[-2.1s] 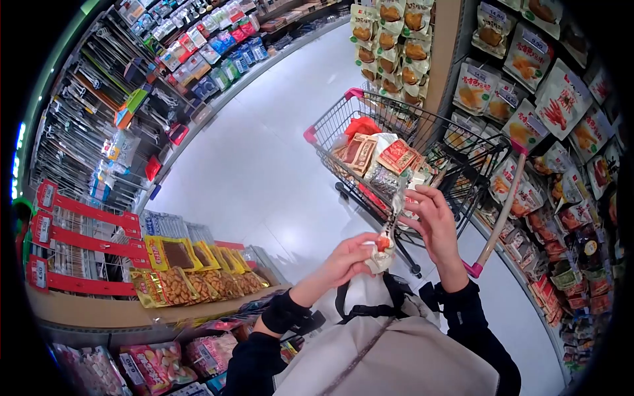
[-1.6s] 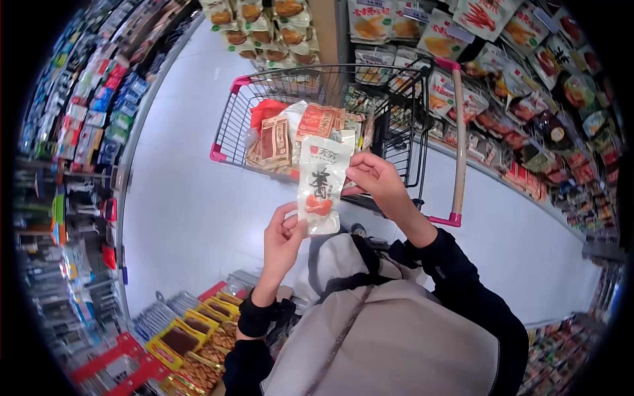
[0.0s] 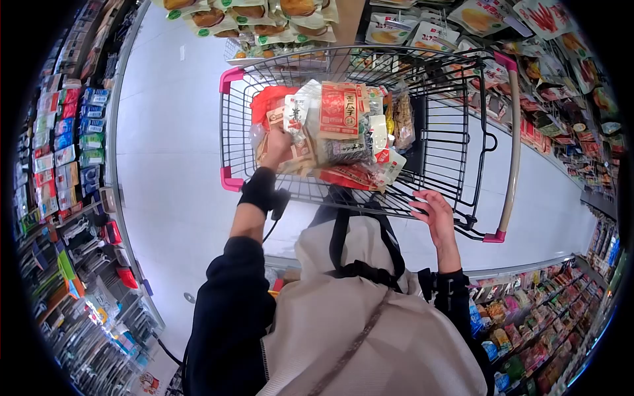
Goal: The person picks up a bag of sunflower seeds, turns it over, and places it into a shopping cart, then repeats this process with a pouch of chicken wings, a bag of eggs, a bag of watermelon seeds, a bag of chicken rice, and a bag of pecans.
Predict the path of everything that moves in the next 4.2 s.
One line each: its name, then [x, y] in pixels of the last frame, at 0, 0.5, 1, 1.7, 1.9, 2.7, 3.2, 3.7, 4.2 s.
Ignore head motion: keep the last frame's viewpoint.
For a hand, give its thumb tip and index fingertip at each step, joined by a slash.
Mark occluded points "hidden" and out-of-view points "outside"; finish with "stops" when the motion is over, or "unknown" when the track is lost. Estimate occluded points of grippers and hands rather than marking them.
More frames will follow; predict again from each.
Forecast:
white sauced-chicken pouch with black lettering: [295, 119] [307, 111] [315, 105] [315, 105] [315, 105] [315, 105] [315, 105] [315, 105] hidden
left hand: [289, 131]/[284, 127] [302, 129]/[296, 128] [283, 199]/[281, 192] [288, 198]/[284, 190] [289, 197]/[285, 190] [489, 295]/[499, 286] [533, 279]/[537, 273] [547, 215]/[546, 211] [554, 195]/[553, 188]
right hand: [431, 196]/[422, 194] [432, 210]/[433, 203] [425, 223]/[425, 214] [429, 219]/[429, 212] [431, 220]/[432, 213] [487, 281]/[488, 275] [506, 290]/[505, 284] [536, 255]/[533, 251] [555, 218]/[553, 214]

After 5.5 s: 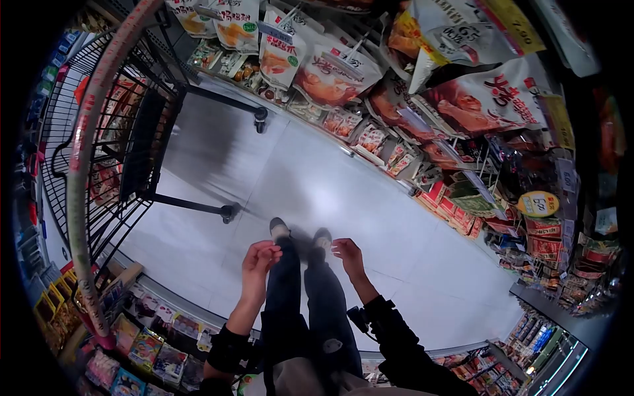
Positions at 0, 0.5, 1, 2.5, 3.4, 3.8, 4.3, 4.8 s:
white and red roasted chicken wing pouch: [372, 140] [372, 140] [370, 138] [354, 387] hidden hidden hidden hidden
left hand: [267, 249]/[271, 244] [281, 220]/[284, 217] [312, 199]/[315, 196] [330, 338]/[329, 331] unknown
right hand: [339, 243]/[334, 243] [342, 183]/[341, 182] [378, 141]/[378, 131] [351, 311]/[347, 307] unknown

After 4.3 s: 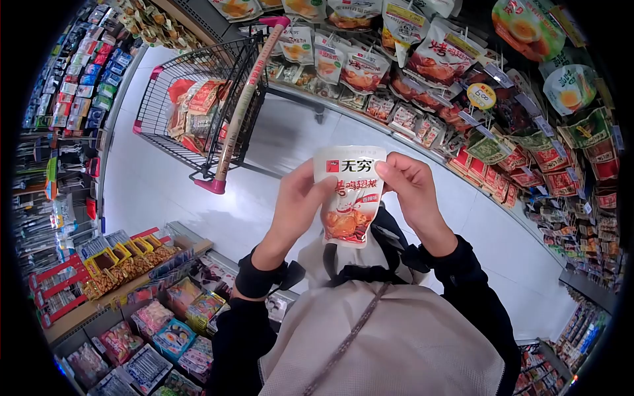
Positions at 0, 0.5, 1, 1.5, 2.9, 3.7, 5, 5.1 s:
white and red roasted chicken wing pouch: [351, 194] [449, 300] [443, 360] [366, 386] [131, 289] [110, 167] hidden hidden
left hand: [332, 180]/[340, 163] [419, 258]/[427, 244] [422, 337]/[423, 326] [345, 363]/[347, 355] [164, 299]/[159, 287] [135, 189]/[137, 178] [165, 131]/[166, 132] [165, 131]/[167, 131]
right hand: [382, 167]/[374, 179] [464, 253]/[454, 259] [456, 317]/[449, 321] [375, 347]/[373, 348] [142, 259]/[147, 263] [150, 159]/[151, 160] [167, 135]/[171, 137] [168, 136]/[171, 137]

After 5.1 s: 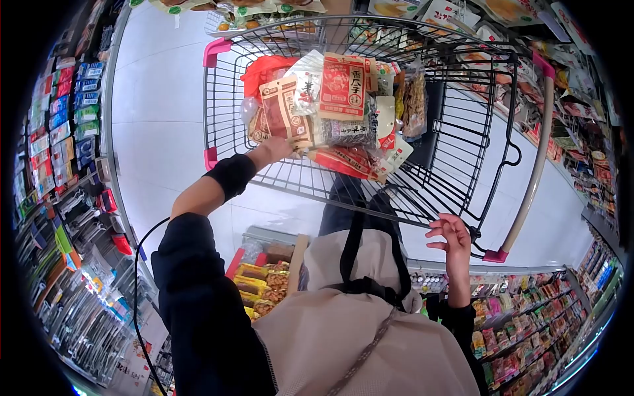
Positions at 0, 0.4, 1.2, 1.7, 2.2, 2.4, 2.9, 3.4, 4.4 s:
left hand: [284, 153]/[284, 153] [297, 151]/[302, 147] [294, 147]/[299, 139] [284, 200]/[282, 193] [284, 196]/[284, 189] [316, 204]/[314, 191] [499, 310]/[508, 304] [536, 302]/[543, 298] [586, 239]/[589, 234]
right hand: [448, 222]/[439, 216] [446, 223]/[437, 217] [452, 227]/[445, 220] [420, 232]/[422, 222] [426, 237]/[430, 226] [445, 250]/[449, 235] [517, 308]/[521, 300] [519, 315]/[519, 308] [579, 256]/[578, 249]

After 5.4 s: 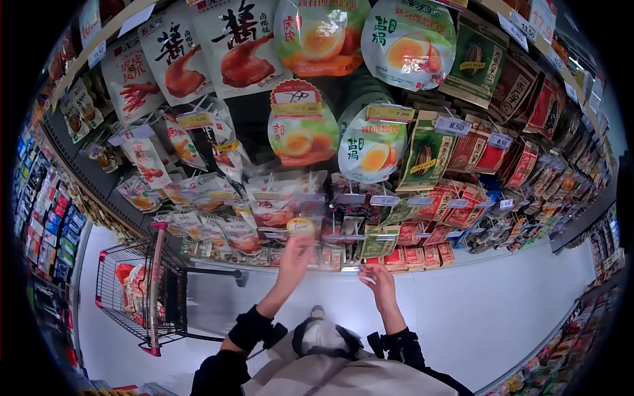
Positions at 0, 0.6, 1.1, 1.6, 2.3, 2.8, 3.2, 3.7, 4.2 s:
green and white egg-shaped bag of eggs: [371, 143] [373, 143] [372, 173] [352, 201] [363, 192] hidden hidden hidden hidden
left hand: [311, 250]/[309, 238] [354, 143]/[352, 143] [343, 157]/[347, 160] [316, 189]/[326, 189] [338, 242]/[340, 216] unknown
right hand: [377, 267]/[368, 267] [399, 234]/[390, 232] [410, 216]/[399, 212] [380, 235]/[373, 216] [383, 230]/[377, 212] [353, 278]/[346, 231] [345, 269]/[334, 242] [351, 259]/[342, 231] [349, 247]/[344, 217]

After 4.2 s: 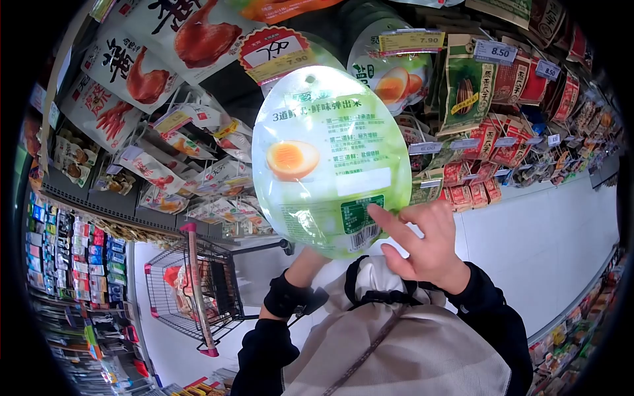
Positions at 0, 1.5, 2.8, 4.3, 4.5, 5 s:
green and white egg-shaped bag of eggs: hidden hidden [392, 169] [428, 258] [424, 297] [373, 374]
right hand: [389, 245]/[376, 211] [392, 238]/[383, 207] [426, 212]/[405, 191] [468, 264]/[452, 261] [460, 292]/[450, 294] [408, 359]/[400, 359]

